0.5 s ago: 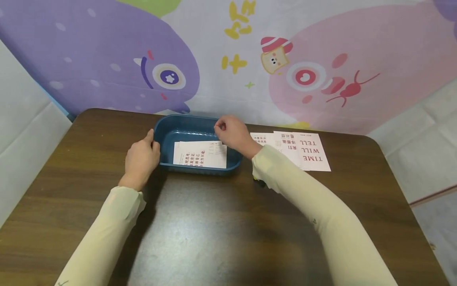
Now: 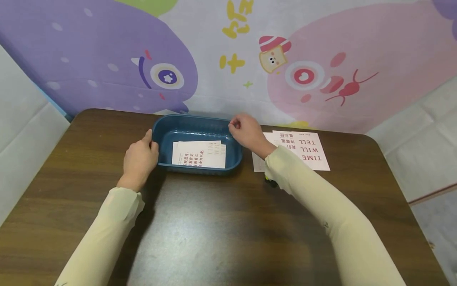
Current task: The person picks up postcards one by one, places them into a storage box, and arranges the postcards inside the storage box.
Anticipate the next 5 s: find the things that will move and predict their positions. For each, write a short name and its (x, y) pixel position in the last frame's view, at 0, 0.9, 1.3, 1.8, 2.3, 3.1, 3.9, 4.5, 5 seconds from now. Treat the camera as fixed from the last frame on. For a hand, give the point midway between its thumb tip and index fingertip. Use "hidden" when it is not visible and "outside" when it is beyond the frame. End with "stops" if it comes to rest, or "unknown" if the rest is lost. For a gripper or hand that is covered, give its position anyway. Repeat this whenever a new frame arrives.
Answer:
white postcard with red TIME WILL TELL text: (312, 151) (312, 151) (312, 151) (312, 151) (312, 151) (310, 150) (309, 149) (311, 150) (300, 150)
right hand: (228, 127) (256, 131) (269, 135) (283, 139) (297, 143) (308, 151) (313, 146) (315, 141) (297, 137)

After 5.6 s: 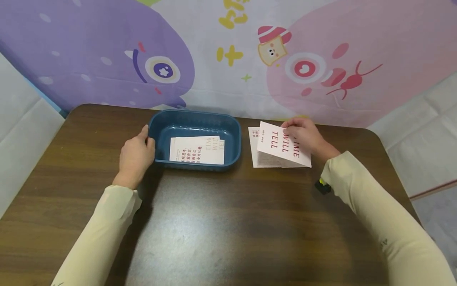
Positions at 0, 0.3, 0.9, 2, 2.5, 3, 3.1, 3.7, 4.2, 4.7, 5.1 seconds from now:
white postcard with red TIME WILL TELL text: (284, 144) (279, 143) (268, 137) (250, 134) (242, 132) (236, 132) (234, 131) (228, 132) (220, 132) (213, 130) (208, 131)
right hand: (278, 129) (272, 128) (260, 122) (244, 120) (237, 119) (232, 118) (230, 117) (225, 118) (219, 118) (213, 117) (208, 117)

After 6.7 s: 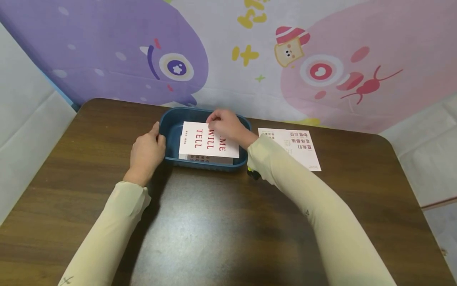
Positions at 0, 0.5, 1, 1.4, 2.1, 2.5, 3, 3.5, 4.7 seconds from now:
white postcard with red TIME WILL TELL text: (209, 140) (209, 143) (208, 146) (208, 148) stops
right hand: (207, 125) (207, 128) (206, 131) (206, 134) (204, 138) stops

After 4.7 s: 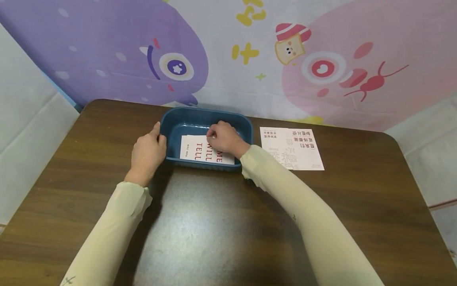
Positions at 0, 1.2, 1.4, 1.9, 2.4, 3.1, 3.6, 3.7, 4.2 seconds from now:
right hand: (207, 138) (214, 128) (217, 127) (228, 122) (241, 120) (263, 124) (282, 127) (285, 128) (296, 133)

